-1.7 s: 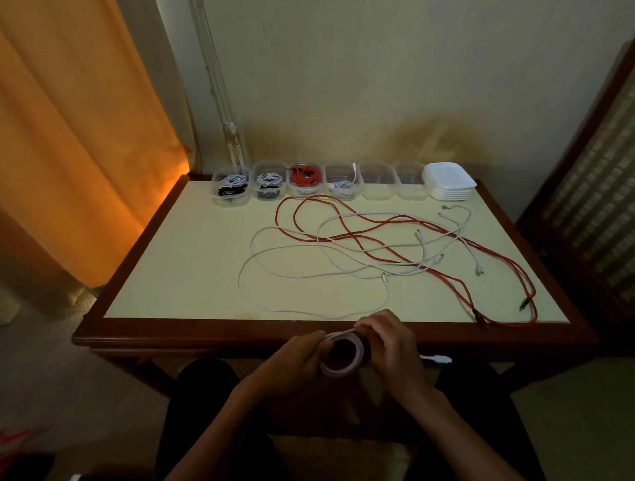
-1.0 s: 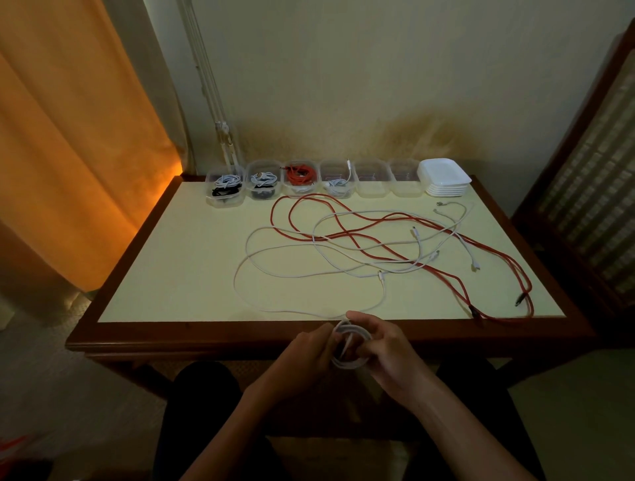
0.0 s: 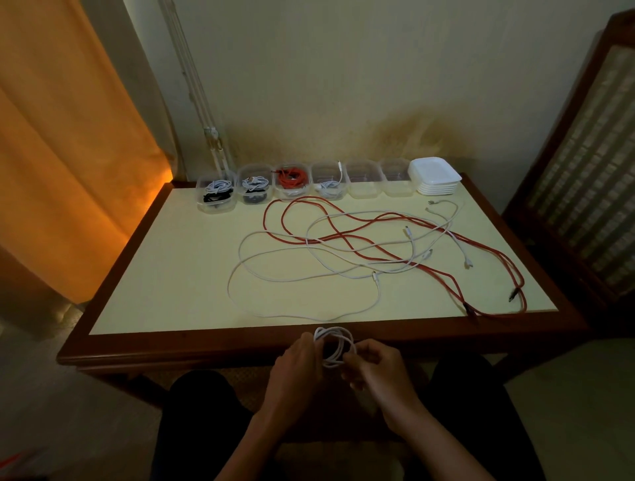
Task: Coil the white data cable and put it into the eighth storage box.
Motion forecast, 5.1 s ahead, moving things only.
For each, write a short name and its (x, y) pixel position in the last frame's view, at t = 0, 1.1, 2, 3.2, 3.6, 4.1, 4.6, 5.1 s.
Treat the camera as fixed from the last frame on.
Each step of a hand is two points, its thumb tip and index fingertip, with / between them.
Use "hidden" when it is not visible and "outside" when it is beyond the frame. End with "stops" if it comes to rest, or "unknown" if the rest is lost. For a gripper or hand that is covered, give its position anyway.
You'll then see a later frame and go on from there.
white data cable: (334, 346) (335, 360) (349, 356) (338, 345) (343, 331) (361, 286) (363, 213) (333, 171)
left hand: (320, 341)/(320, 346) (325, 346)/(331, 354) (335, 361)/(337, 369) (317, 358)/(336, 347) (330, 329)/(326, 314) (323, 278)/(322, 268) (311, 226)/(313, 222) (310, 218)/(300, 214)
right hand: (344, 353)/(343, 359) (350, 342)/(337, 348) (365, 357)/(351, 356) (349, 345)/(339, 350) (351, 339)/(339, 345) (371, 293)/(365, 287) (375, 220)/(369, 218) (339, 172)/(344, 169)

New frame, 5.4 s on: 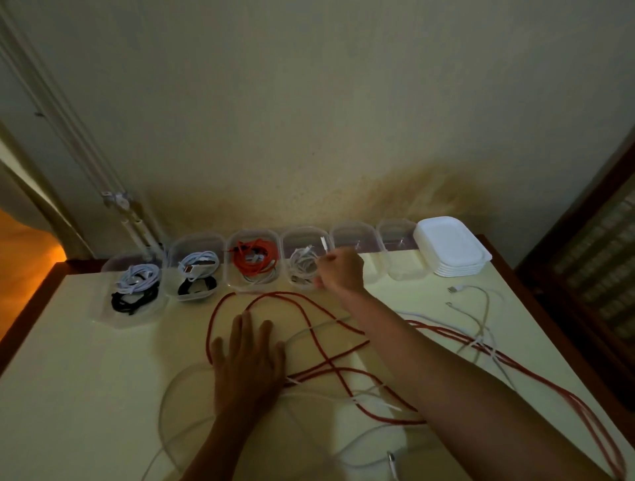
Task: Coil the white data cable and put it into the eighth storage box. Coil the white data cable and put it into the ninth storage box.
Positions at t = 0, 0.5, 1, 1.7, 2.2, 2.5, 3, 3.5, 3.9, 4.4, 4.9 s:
white data cable: (162, 450) (162, 450) (162, 450) (162, 450) (162, 450) (162, 450) (162, 450) (228, 451) outside outside outside
left hand: (279, 344)/(267, 317) (279, 343)/(268, 319) (279, 344)/(268, 319) (279, 343)/(268, 319) (259, 345)/(260, 330) (298, 376)/(300, 360) (276, 480)/(274, 422) outside outside outside outside
right hand: (323, 258)/(318, 265) (318, 261)/(321, 269) (323, 284)/(318, 277) (315, 266)/(310, 267) (321, 381)/(320, 378) (350, 382)/(344, 395) (394, 479)/(393, 479) outside outside outside outside

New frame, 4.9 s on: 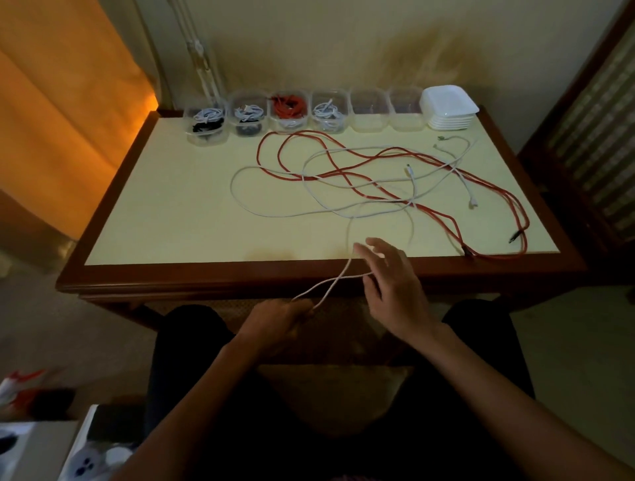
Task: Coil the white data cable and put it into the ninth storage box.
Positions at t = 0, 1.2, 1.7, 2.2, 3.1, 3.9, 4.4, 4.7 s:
white data cable: (339, 277) (323, 293) (330, 291) (338, 297) (342, 283) (344, 279) (343, 290) (334, 283)
left hand: (305, 314)/(308, 314) (321, 265)/(318, 244) (327, 296)/(333, 273) (336, 293)/(351, 284) (323, 254)/(351, 275) (343, 277)/(359, 276) (341, 279)/(350, 291) (322, 262)/(331, 280)
right hand: (366, 274)/(359, 242) (329, 327)/(320, 328) (344, 276)/(334, 279) (350, 264)/(343, 262) (349, 260)/(339, 290) (349, 270)/(352, 293) (350, 259)/(356, 270) (352, 271)/(349, 289)

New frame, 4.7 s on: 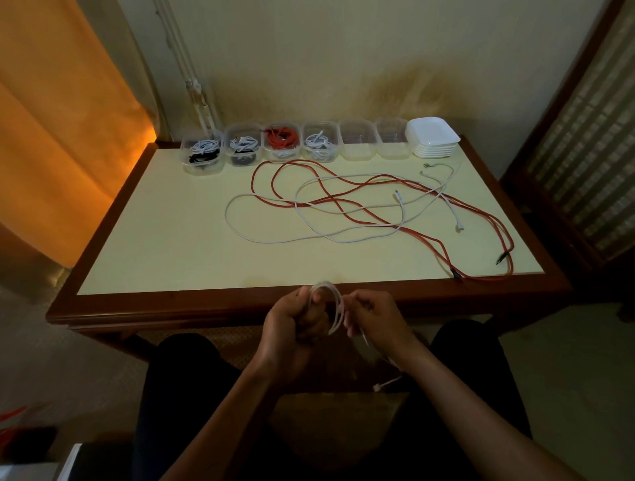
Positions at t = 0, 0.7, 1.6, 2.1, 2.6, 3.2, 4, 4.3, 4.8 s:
white data cable: (328, 307) (323, 317) (323, 314) (331, 323) (333, 319) (326, 316) (309, 302) (320, 295) (331, 300)
left hand: (314, 288)/(323, 306) (326, 317)/(324, 332) (310, 291)/(317, 313) (321, 299)/(320, 323) (323, 304)/(316, 318) (305, 308)/(301, 316) (290, 284)/(298, 308) (299, 280)/(308, 302) (315, 288)/(327, 303)
right hand: (345, 295)/(341, 314) (340, 315)/(328, 306) (332, 300)/(324, 294) (336, 313)/(329, 314) (342, 338)/(327, 289) (334, 311)/(327, 324) (351, 289)/(344, 289) (338, 298)/(334, 294) (335, 303)/(332, 289)

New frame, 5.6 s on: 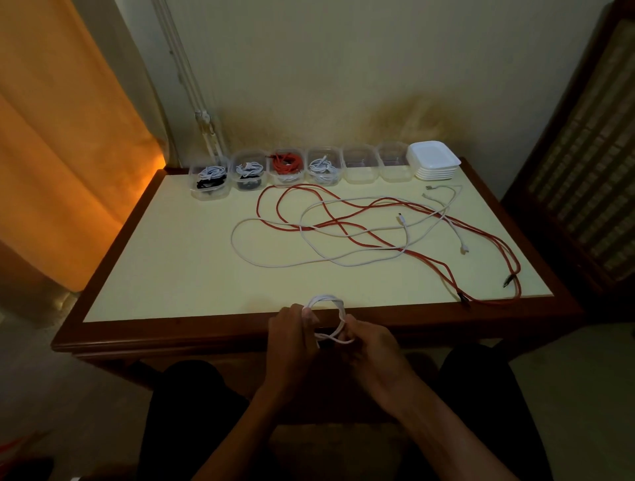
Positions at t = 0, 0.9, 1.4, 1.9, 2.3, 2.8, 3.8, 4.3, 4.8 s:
white data cable: (326, 318) (328, 309) (307, 297) (309, 305) (330, 309) (336, 320) (336, 331) (346, 334) (350, 324)
left hand: (308, 305)/(314, 323) (311, 286)/(313, 305) (284, 283)/(293, 301) (288, 291)/(300, 309) (308, 304)/(320, 324) (318, 309)/(332, 332) (328, 335)/(327, 348) (332, 330)/(333, 343) (311, 320)/(319, 317)
right hand: (344, 316)/(327, 333) (333, 351)/(333, 355) (341, 311)/(322, 338) (330, 334)/(322, 327) (333, 329)/(329, 320) (338, 326)/(342, 307) (342, 327)/(335, 316) (366, 323)/(356, 340) (376, 309)/(365, 329)

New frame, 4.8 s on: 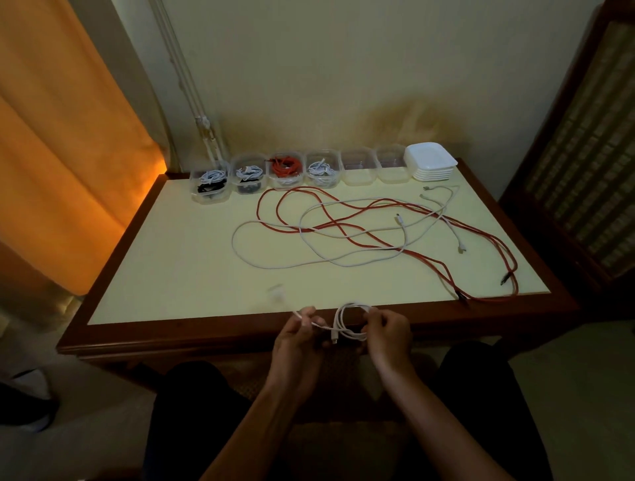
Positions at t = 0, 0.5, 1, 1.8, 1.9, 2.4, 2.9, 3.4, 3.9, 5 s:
white data cable: (349, 322) (342, 333) (333, 365) (326, 353) (324, 353) (336, 349) (337, 335) (336, 317) (362, 234) (352, 161)
left hand: (311, 319)/(319, 316) (305, 343)/(316, 340) (329, 357)/(346, 346) (316, 341)/(330, 331) (312, 346)/(326, 337) (319, 336)/(333, 339) (323, 323)/(333, 323) (325, 304)/(331, 301) (313, 231)/(317, 226) (322, 201)/(320, 202)
right hand: (375, 307)/(365, 328) (357, 307)/(353, 327) (335, 334)/(333, 354) (350, 304)/(351, 314) (349, 309)/(346, 313) (348, 338)/(341, 334) (346, 331)/(339, 332) (345, 317)/(348, 310) (367, 233)/(375, 228) (374, 157)/(374, 162)

